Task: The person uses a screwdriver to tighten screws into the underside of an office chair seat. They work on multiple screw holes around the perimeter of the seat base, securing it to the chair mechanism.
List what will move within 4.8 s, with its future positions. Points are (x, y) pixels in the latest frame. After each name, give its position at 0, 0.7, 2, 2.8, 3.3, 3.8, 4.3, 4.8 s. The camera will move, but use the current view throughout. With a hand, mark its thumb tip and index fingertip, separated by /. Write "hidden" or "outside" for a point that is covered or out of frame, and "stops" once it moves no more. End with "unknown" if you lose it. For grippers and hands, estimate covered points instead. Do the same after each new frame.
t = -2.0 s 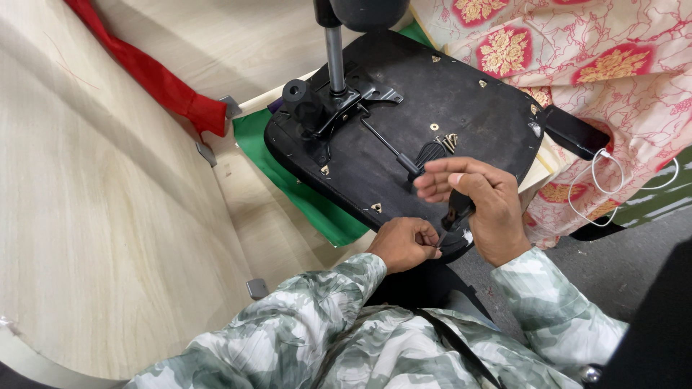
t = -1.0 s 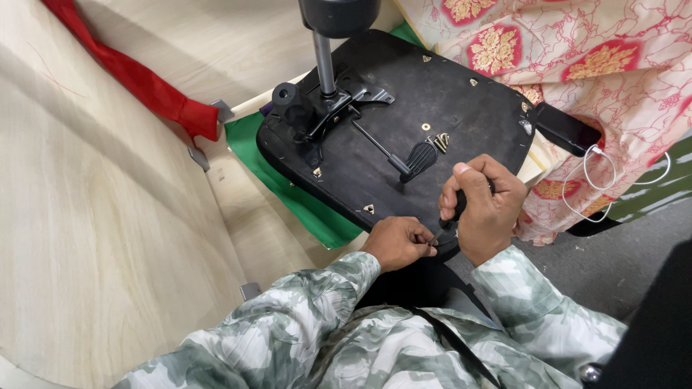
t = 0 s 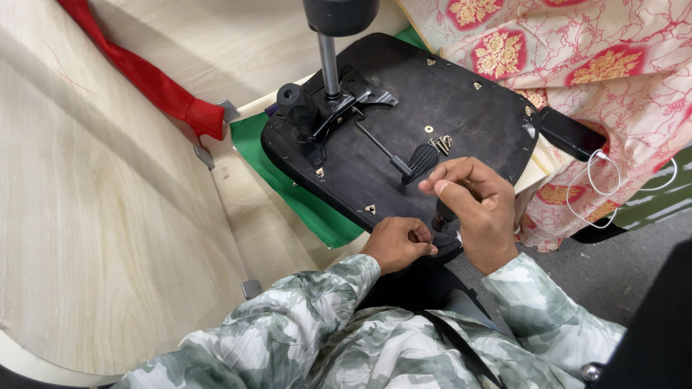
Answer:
right hand: (445, 182)/(441, 187) (449, 178)/(433, 185) (440, 170)/(430, 185) (446, 182)/(438, 187) (467, 175)/(439, 184) (447, 184)/(442, 190) (449, 178)/(431, 195) (437, 203)/(414, 203)

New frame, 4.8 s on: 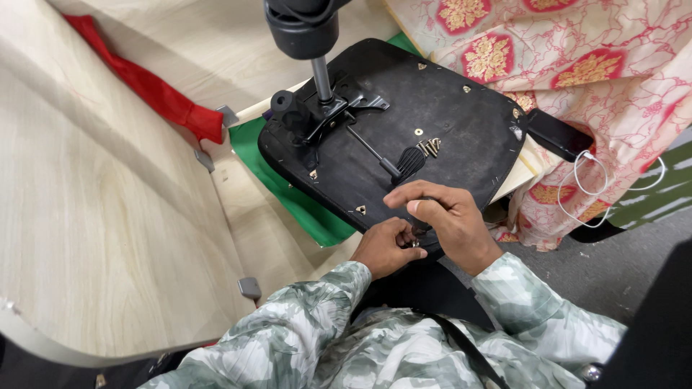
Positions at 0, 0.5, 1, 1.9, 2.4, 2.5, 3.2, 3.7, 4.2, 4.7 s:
black-handled screwdriver: (423, 225) (430, 216) (434, 209) (431, 211) (427, 217) (429, 219) (432, 209) (431, 220) (431, 212) (426, 221)
right hand: (417, 205)/(395, 205) (431, 192)/(405, 190) (443, 177)/(419, 196) (428, 183)/(415, 197) (426, 194)/(415, 201) (424, 195)/(419, 197) (449, 181)/(420, 190) (431, 194)/(428, 195) (449, 180)/(418, 194) (426, 193)/(422, 194)

